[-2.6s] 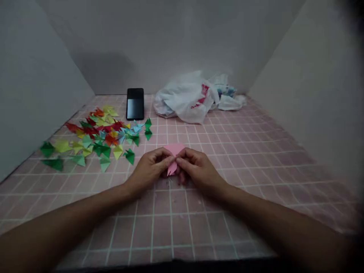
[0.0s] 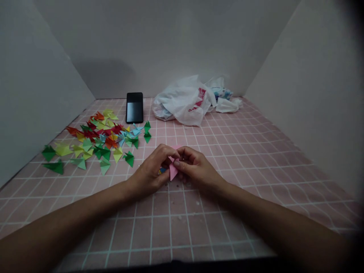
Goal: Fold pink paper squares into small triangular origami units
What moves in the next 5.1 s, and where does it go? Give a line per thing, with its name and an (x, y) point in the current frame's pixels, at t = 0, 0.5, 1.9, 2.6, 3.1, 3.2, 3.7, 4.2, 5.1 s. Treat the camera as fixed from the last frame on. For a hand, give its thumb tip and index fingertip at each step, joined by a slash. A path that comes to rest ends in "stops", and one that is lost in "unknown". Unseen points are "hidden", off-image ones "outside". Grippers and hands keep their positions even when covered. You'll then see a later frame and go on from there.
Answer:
partly folded pink origami paper: (173, 170) (171, 161) (172, 159) (174, 162) (176, 162) (175, 162) (174, 160) (172, 156) (173, 155)
left hand: (173, 169)/(179, 162) (169, 156)/(164, 143) (172, 160)/(167, 156) (179, 165)/(172, 172) (177, 160)/(172, 168) (177, 160)/(173, 168) (172, 157)/(167, 165) (172, 155)/(171, 155) (165, 150)/(166, 154)
right hand: (172, 162)/(174, 160) (172, 161)/(178, 162) (176, 161)/(178, 157) (175, 155)/(178, 163) (179, 151)/(182, 165) (176, 154)/(180, 164) (177, 153)/(178, 164) (179, 153)/(180, 160) (179, 152)/(183, 158)

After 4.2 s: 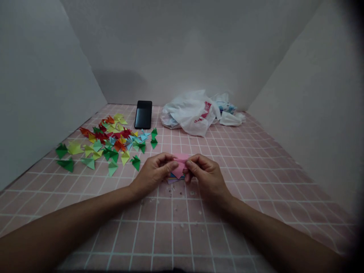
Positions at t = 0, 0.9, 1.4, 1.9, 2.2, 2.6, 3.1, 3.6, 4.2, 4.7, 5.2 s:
partly folded pink origami paper: (179, 163) (179, 163) (180, 163) (179, 170) (180, 166) (181, 169) (181, 171) (183, 168) (179, 170) (178, 163) (180, 164)
left hand: (179, 162)/(177, 162) (173, 157)/(173, 161) (176, 162)/(172, 163) (180, 168)/(177, 175) (178, 164)/(173, 170) (182, 167)/(176, 174) (183, 168)/(174, 177) (182, 168)/(172, 180) (183, 166)/(174, 175) (179, 161)/(175, 169) (181, 161)/(177, 170)
right hand: (185, 161)/(186, 168) (185, 160)/(188, 166) (185, 161)/(187, 169) (181, 165)/(185, 173) (188, 157)/(188, 166) (185, 160)/(187, 174) (182, 163)/(186, 176) (185, 160)/(189, 172) (178, 168)/(186, 177) (183, 161)/(183, 169) (183, 161)/(182, 167)

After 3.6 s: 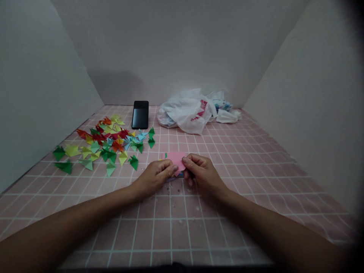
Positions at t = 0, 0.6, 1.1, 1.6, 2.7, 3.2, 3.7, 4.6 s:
left hand: (179, 165)/(170, 178) (179, 164)/(171, 173) (175, 159)/(172, 168) (177, 159)/(174, 168) (177, 164)/(173, 166) (176, 166)/(172, 165) (178, 167)/(174, 166) (174, 164)/(171, 163)
right hand: (182, 158)/(186, 170) (174, 166)/(183, 174) (179, 159)/(180, 167) (179, 159)/(179, 165) (178, 163)/(181, 168) (175, 166)/(180, 166) (179, 168)/(181, 167) (177, 165)/(179, 169)

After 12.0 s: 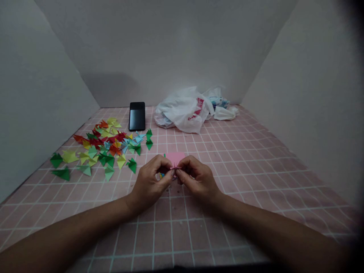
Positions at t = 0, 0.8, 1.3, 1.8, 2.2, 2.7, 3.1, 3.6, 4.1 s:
partly folded pink origami paper: (175, 168) (164, 159) (168, 161) (172, 163) (173, 166) (175, 164) (174, 164) (173, 167) (174, 168)
left hand: (172, 170)/(172, 171) (165, 153)/(162, 160) (165, 155)/(162, 160) (168, 160)/(166, 164) (172, 167)/(171, 168) (172, 168)/(170, 168) (172, 169)/(170, 162) (169, 167)/(167, 165) (171, 169)/(169, 167)
right hand: (176, 170)/(179, 172) outside unknown

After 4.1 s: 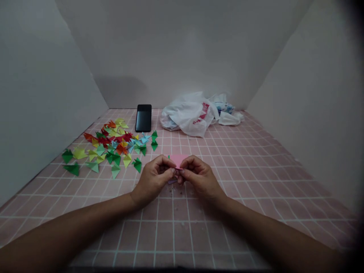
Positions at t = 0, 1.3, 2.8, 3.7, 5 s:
right hand: (178, 170)/(183, 170) (180, 170)/(180, 175) (182, 171)/(180, 177) (181, 172)/(181, 178) (181, 167)/(179, 167)

